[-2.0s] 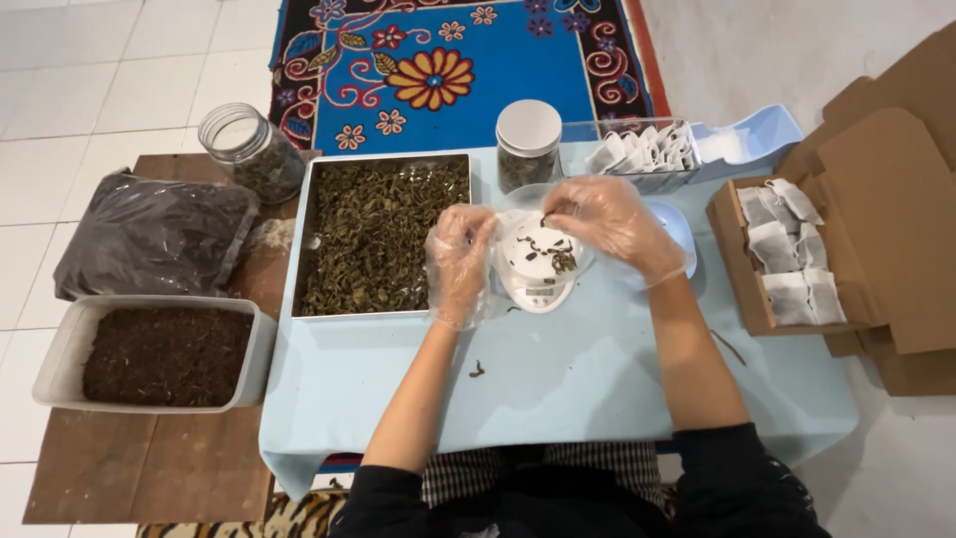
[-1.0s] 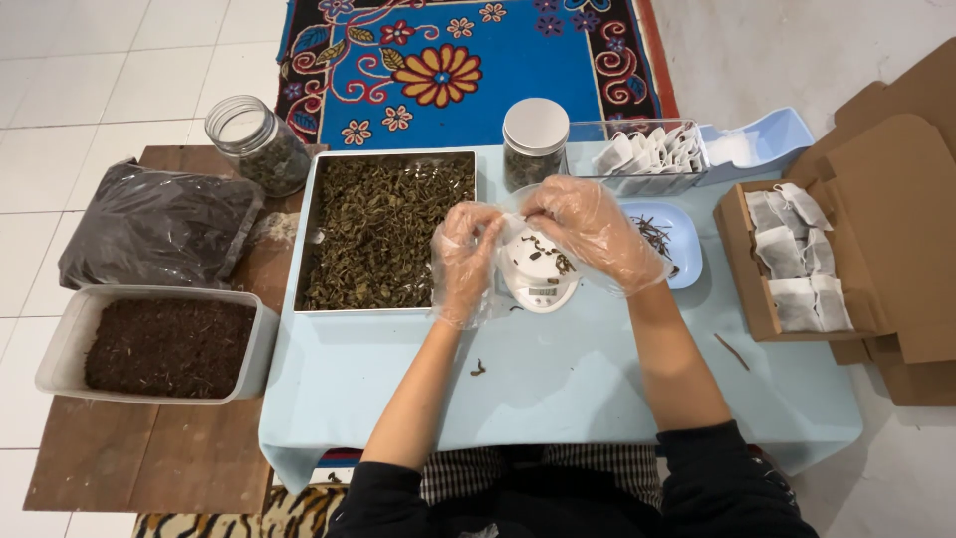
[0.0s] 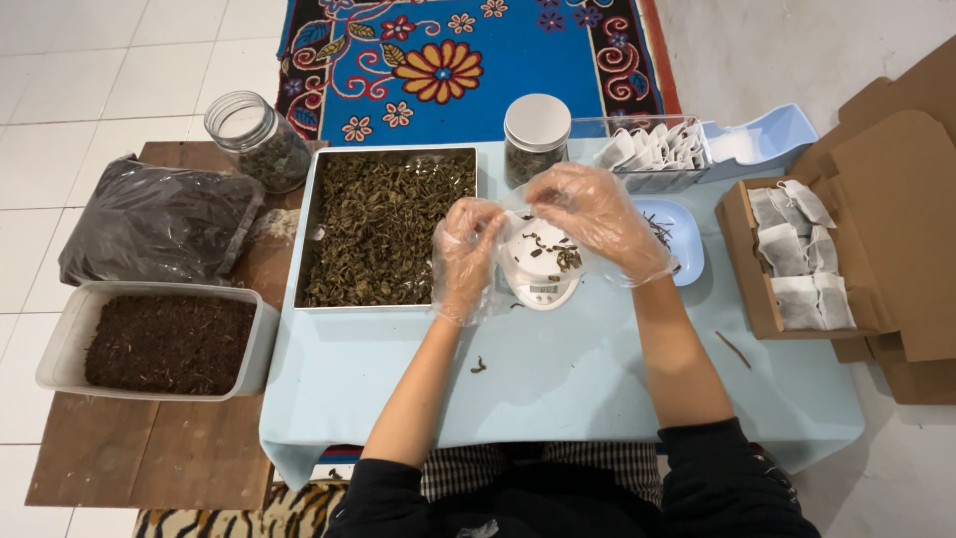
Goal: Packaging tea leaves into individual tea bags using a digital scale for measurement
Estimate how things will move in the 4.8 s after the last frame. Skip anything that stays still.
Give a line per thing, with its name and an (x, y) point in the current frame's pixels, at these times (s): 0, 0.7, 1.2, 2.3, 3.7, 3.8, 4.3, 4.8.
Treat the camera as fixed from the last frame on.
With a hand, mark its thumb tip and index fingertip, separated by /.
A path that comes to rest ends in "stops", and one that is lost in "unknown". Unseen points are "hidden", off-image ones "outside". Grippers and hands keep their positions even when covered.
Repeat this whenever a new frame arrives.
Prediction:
right hand: (532, 208)/(528, 201) (526, 237)/(524, 230) (538, 233)/(525, 232) (551, 213)/(549, 203) (559, 212)/(555, 205) (558, 202)/(555, 194) (536, 210)/(530, 198) (536, 214)/(525, 204)

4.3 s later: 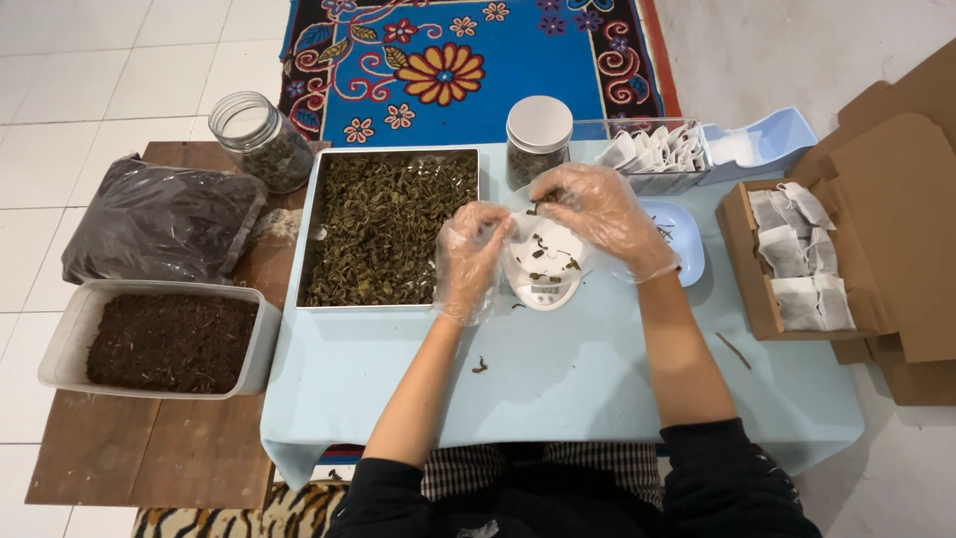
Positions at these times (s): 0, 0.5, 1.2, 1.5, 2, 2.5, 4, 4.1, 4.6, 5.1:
white tea bag: (523, 226) (524, 227) (523, 229) (521, 231) (515, 229) (507, 222) (508, 215) stops
left hand: (517, 223)/(512, 222) (517, 224)/(514, 224) (518, 224)/(514, 224) (518, 226)/(514, 228) (509, 220)/(506, 222) (507, 218)/(502, 216) stops
right hand: (538, 210)/(532, 199) (539, 214)/(527, 205) (539, 222)/(530, 205) (527, 224)/(527, 214) (530, 228)/(524, 219) (541, 208)/(514, 213) (528, 249)/(509, 255) (530, 266)/(521, 267) (553, 279)/(528, 271) (551, 275)/(536, 267)

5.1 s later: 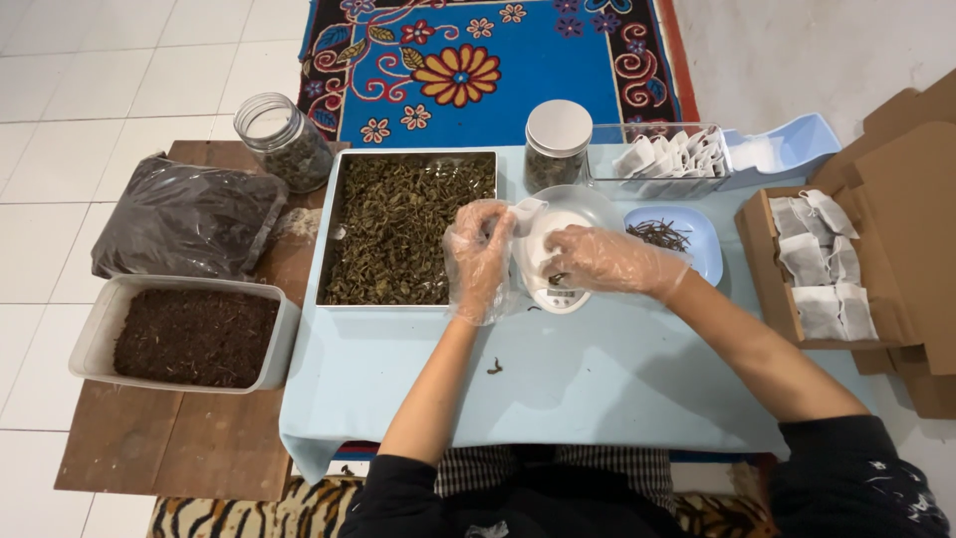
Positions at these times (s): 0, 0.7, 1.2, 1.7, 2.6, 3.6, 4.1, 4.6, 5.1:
right hand: (566, 278)/(552, 269) (552, 268)/(559, 263) (547, 257)/(555, 267) (570, 243)/(568, 243) (544, 201)/(535, 194) (546, 214)/(540, 212) (545, 213)/(539, 209) (552, 206)/(538, 204) (553, 229)/(541, 238)

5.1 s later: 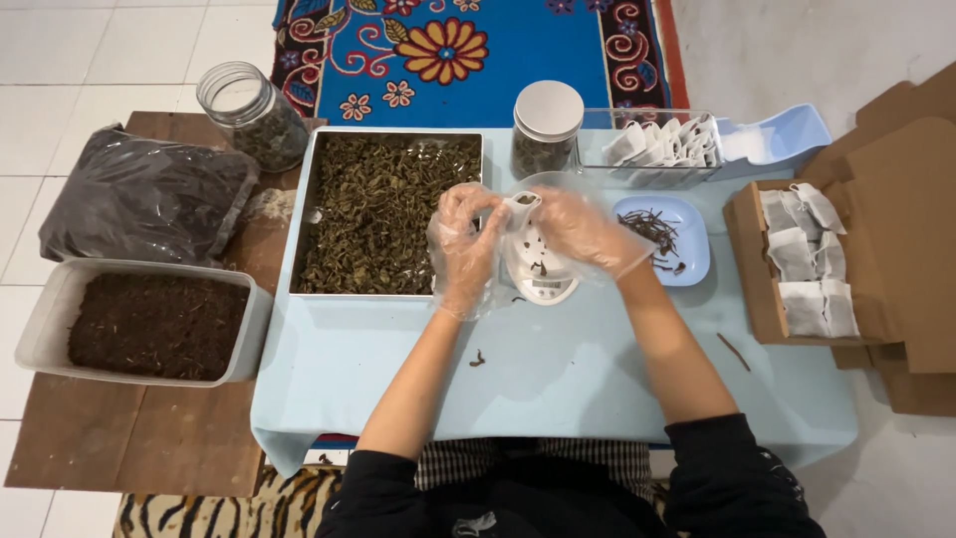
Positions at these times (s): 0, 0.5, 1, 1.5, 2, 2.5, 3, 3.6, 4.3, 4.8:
white tea bag: (518, 208) (521, 211) (521, 209) (523, 209) (523, 211) (522, 209) (534, 220) (532, 220) stops
right hand: (544, 221)/(532, 229) (548, 263)/(543, 260) (542, 271)/(542, 259) (535, 262)/(543, 262) (538, 257)/(540, 256) (546, 256)/(549, 256) (556, 203)/(560, 186) (540, 213)/(538, 199) (542, 205)/(539, 195) (539, 219)/(534, 214)

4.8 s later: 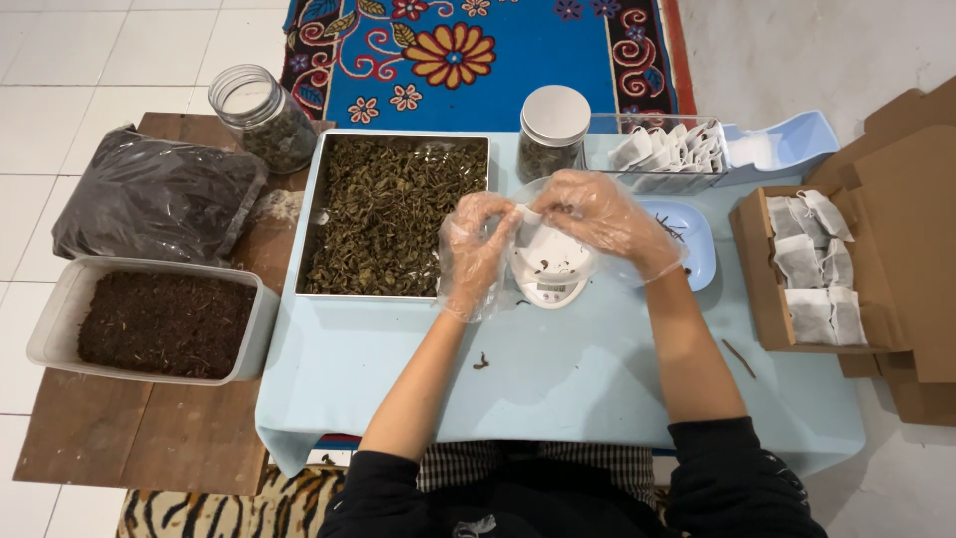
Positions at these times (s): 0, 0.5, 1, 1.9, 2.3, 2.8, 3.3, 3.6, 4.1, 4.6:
white tea bag: (529, 223) (527, 222) (530, 224) (535, 220) (527, 214) (529, 214) (602, 158) (637, 148) stops
left hand: (521, 214)/(516, 213) (523, 215)/(518, 214) (524, 215)/(520, 218) (522, 209)/(518, 214) (547, 233)/(534, 207) (539, 231)/(532, 216) (529, 218)/(500, 172) (530, 220)/(504, 172) (530, 221)/(506, 174) (526, 221)/(510, 182)
right hand: (544, 220)/(538, 214) (548, 221)/(535, 219) (548, 221)/(538, 223) (529, 229)/(535, 216) (537, 219)/(543, 209) (537, 218)/(543, 206) (623, 151)/(613, 158) (654, 153)/(642, 145) (657, 144)/(636, 141) (656, 173)/(649, 168)

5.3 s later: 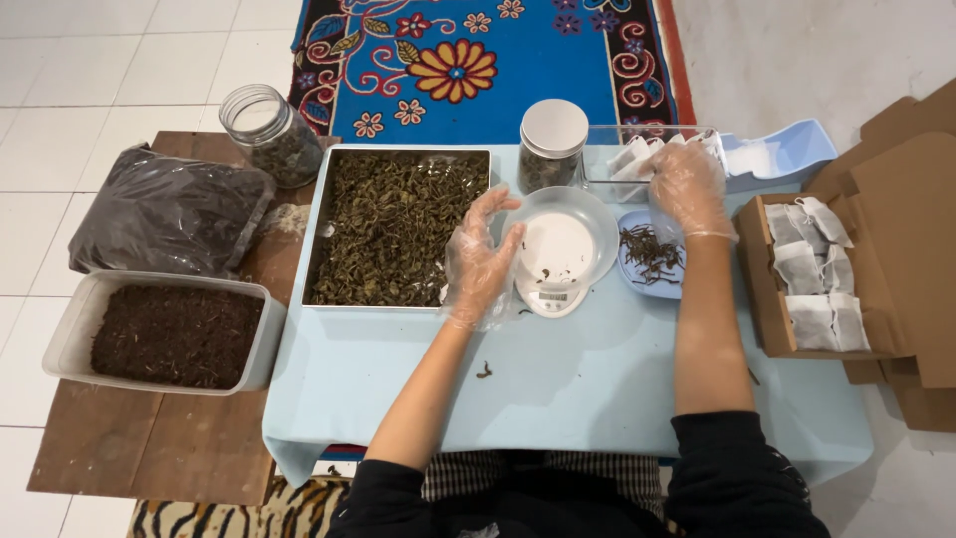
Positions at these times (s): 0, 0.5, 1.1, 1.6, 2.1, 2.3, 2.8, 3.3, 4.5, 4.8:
bunch of dried tea leaves: hidden hidden hidden hidden hidden (448, 234) (444, 237) (492, 213) (553, 252) (553, 252)
left hand: (523, 227)/(508, 191) (523, 229)/(509, 193) (473, 202)/(464, 174) (415, 193)/(394, 170) (411, 192)/(393, 173) (412, 193)/(394, 172) (406, 192)/(396, 174) (409, 191)/(410, 177) (424, 196)/(428, 183) (423, 196)/(427, 181)
right hand: (663, 175)/(650, 171) (665, 167)/(650, 169) (634, 157)/(626, 152) (482, 238)/(483, 245) (467, 232)/(452, 224) (454, 233)/(450, 237) (444, 235)/(445, 242) (490, 225)/(473, 206) (574, 226)/(560, 205) (568, 228)/(567, 215)

